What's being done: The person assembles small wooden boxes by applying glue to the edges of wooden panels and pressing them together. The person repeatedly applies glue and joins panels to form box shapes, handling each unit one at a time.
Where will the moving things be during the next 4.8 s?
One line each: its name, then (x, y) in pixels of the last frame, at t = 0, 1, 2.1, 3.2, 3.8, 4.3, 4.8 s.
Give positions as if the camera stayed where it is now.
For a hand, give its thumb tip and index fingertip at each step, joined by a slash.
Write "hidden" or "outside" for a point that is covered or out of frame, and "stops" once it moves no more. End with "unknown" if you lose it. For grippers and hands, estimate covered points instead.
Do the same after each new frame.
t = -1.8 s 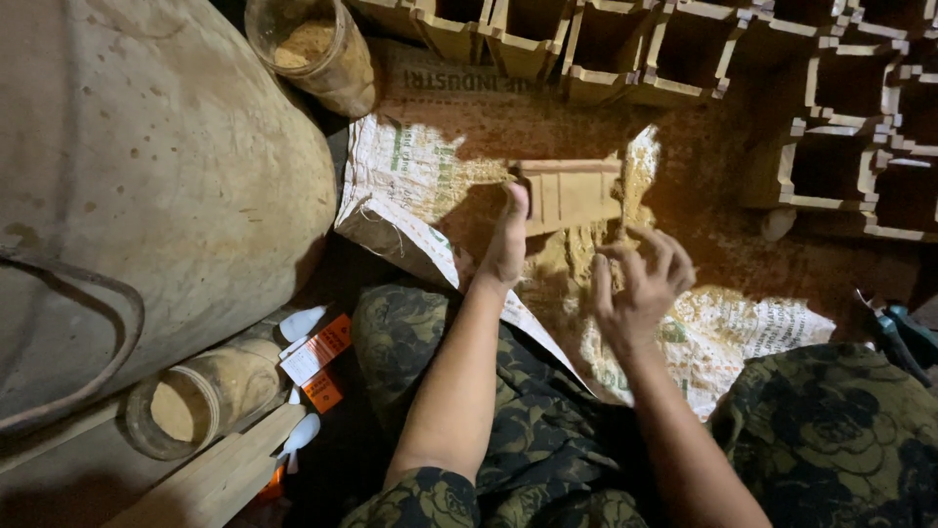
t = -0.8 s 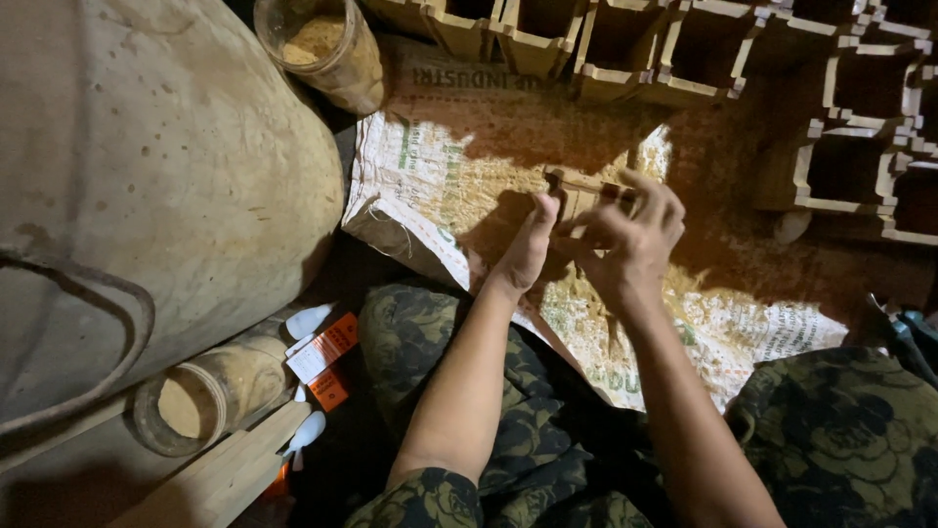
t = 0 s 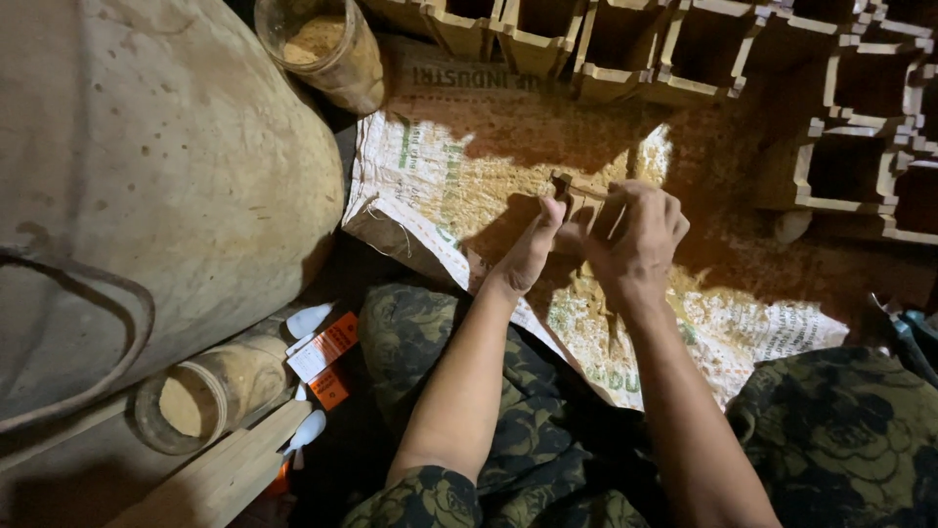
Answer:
left hand: (549, 197)/(575, 197) (517, 193)/(548, 178) (539, 194)/(568, 187) (539, 199)/(572, 188) (523, 198)/(552, 181) stops
right hand: (586, 216)/(612, 203) (620, 271)/(617, 266) (588, 231)/(616, 206) (589, 210)/(622, 196) (632, 230)/(661, 211) (610, 237)/(653, 210) (637, 237)/(670, 210)

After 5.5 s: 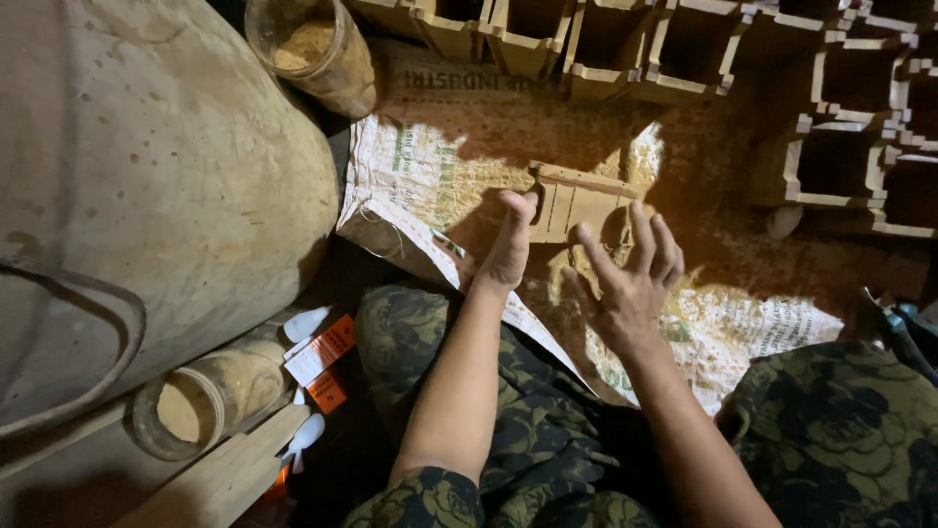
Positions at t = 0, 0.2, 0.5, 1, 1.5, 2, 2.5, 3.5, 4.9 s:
small wooden box: (582, 205) (577, 205) (576, 203) (577, 203) (572, 200) (565, 195) (580, 205) (577, 210) (586, 205)
left hand: (509, 194)/(543, 185) (510, 196)/(544, 187) (517, 192)/(540, 181) (513, 193)/(537, 180) (503, 199)/(531, 181) (494, 192)/(525, 169) (518, 195)/(545, 182) (520, 195)/(553, 186) (504, 199)/(542, 184)
right hand: (564, 258)/(579, 226) (563, 269)/(567, 246) (550, 274)/(557, 236) (625, 254)/(639, 229) (595, 253)/(600, 249) (603, 287)/(595, 283) (576, 242)/(581, 238) (567, 225)/(597, 224) (619, 224)/(638, 216)

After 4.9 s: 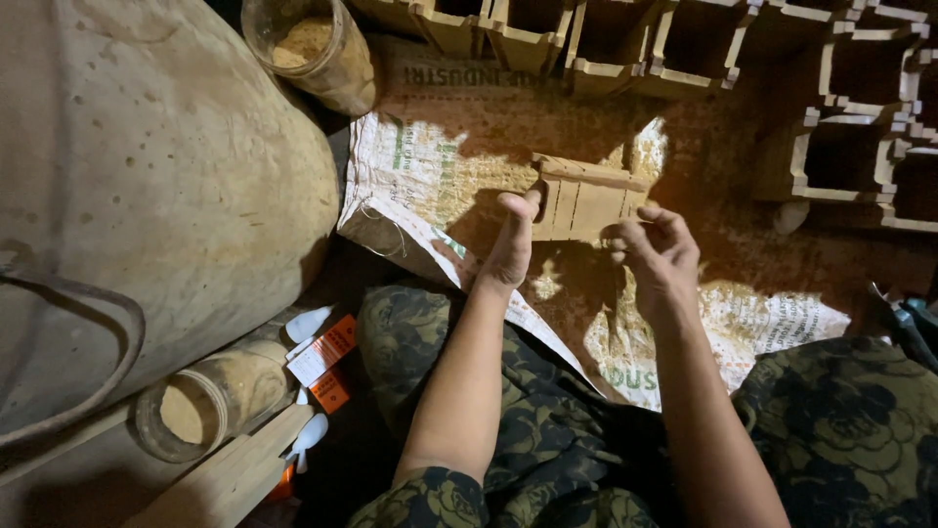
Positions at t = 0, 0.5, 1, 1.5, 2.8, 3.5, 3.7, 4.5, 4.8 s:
small wooden box: (589, 201) (588, 203) (575, 197) (566, 186) (579, 208) (584, 211) (571, 193) stops
small white glue bottle: (790, 217) (790, 217) (790, 217) (790, 217) (790, 217) (790, 217) (790, 217) (800, 234) (686, 250)
left hand: (507, 197)/(544, 180) (514, 197)/(546, 181) (507, 196)/(535, 180) (496, 187)/(523, 164) (517, 188)/(554, 182) (528, 189)/(554, 187) (513, 186)/(543, 188) (491, 190)/(520, 181) (492, 193)/(525, 175)
right hand: (623, 221)/(643, 212) (600, 228)/(637, 209) (588, 247)/(577, 225) (629, 261)/(632, 251) (562, 238)/(600, 217) (595, 201)/(632, 184) (688, 218)/(725, 212) (790, 237)/(793, 234) (668, 256)/(709, 233)

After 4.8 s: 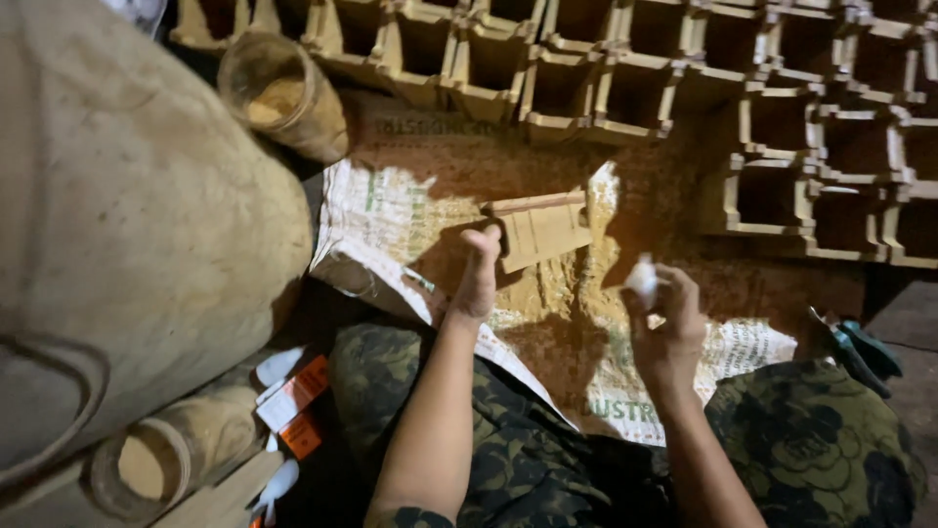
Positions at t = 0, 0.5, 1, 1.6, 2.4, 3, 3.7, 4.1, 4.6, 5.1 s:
small white glue bottle: (643, 282) (546, 299) (538, 300) (540, 302) (535, 303) (538, 304) (554, 298) (563, 297) (576, 293) (585, 290)
right hand: (628, 287)/(663, 265) (545, 307)/(554, 292) (546, 304)/(544, 293) (555, 309)/(555, 296) (546, 310)/(545, 298) (547, 312)/(547, 299) (564, 305)/(566, 297) (567, 302)/(572, 294) (579, 298)/(582, 290) (587, 295)/(591, 289)

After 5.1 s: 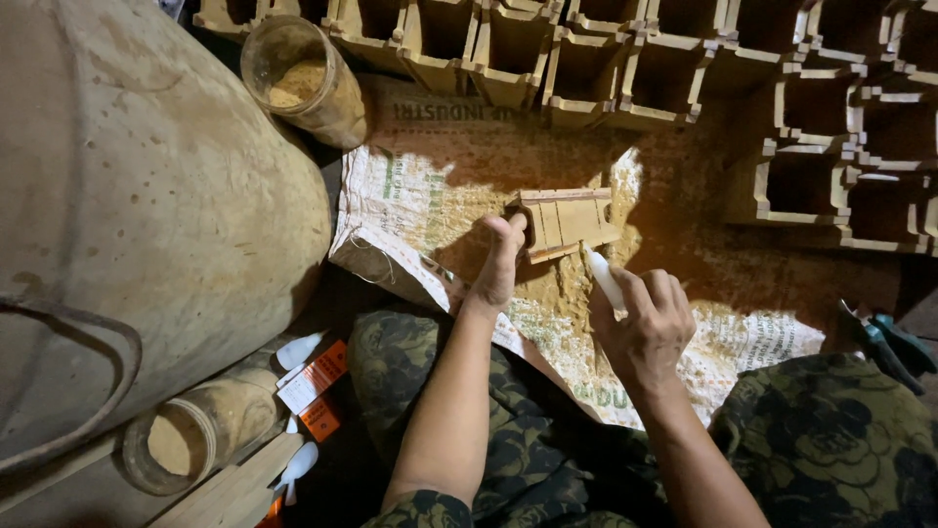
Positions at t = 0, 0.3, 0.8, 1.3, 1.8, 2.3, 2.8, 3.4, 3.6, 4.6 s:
small wooden box: (566, 223) (566, 223) (566, 224) (566, 224) (567, 225) (566, 223) (567, 225) (567, 227) (558, 228) (529, 254)
small white glue bottle: (605, 279) (612, 279) (620, 277) (628, 275) (634, 274) (642, 275) (596, 289) (638, 271) (708, 256) (765, 258)
left hand: (482, 223)/(528, 204) (484, 221)/(526, 204) (484, 221)/(527, 205) (481, 222)/(527, 206) (484, 223)/(530, 208) (482, 223)/(526, 207) (486, 224)/(531, 205) (492, 217)/(534, 202) (486, 224)/(517, 214) (541, 274)/(516, 281)
right hand: (608, 284)/(612, 277) (613, 282)/(621, 276) (621, 282)/(626, 273) (628, 280)/(633, 271) (637, 278)/(641, 271) (642, 278)/(648, 273) (591, 291)/(600, 284) (630, 279)/(643, 272) (697, 270)/(720, 257) (707, 267)/(739, 264)

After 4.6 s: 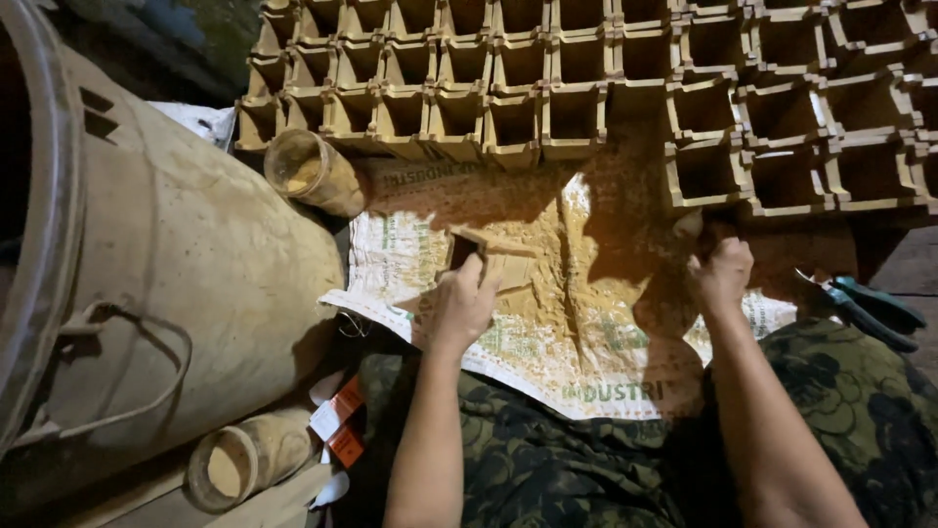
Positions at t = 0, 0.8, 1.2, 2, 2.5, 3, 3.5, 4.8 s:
small wooden box: (494, 261) (542, 293) (564, 285) (491, 256) (501, 261) (517, 276) (518, 271) (532, 297)
left hand: (504, 275)/(489, 286) (537, 332)/(535, 337) (509, 327)/(524, 307) (512, 286)/(501, 280) (534, 289)/(459, 233) (547, 312)/(474, 238) (542, 309)/(479, 238) (535, 339)/(512, 254)
right hand: (690, 260)/(718, 252) (616, 271)/(589, 283) (600, 282)/(589, 293) (632, 259)/(631, 248) (593, 291)/(597, 265) (574, 302)/(580, 300) (566, 279)/(565, 272) (568, 278)/(571, 266)

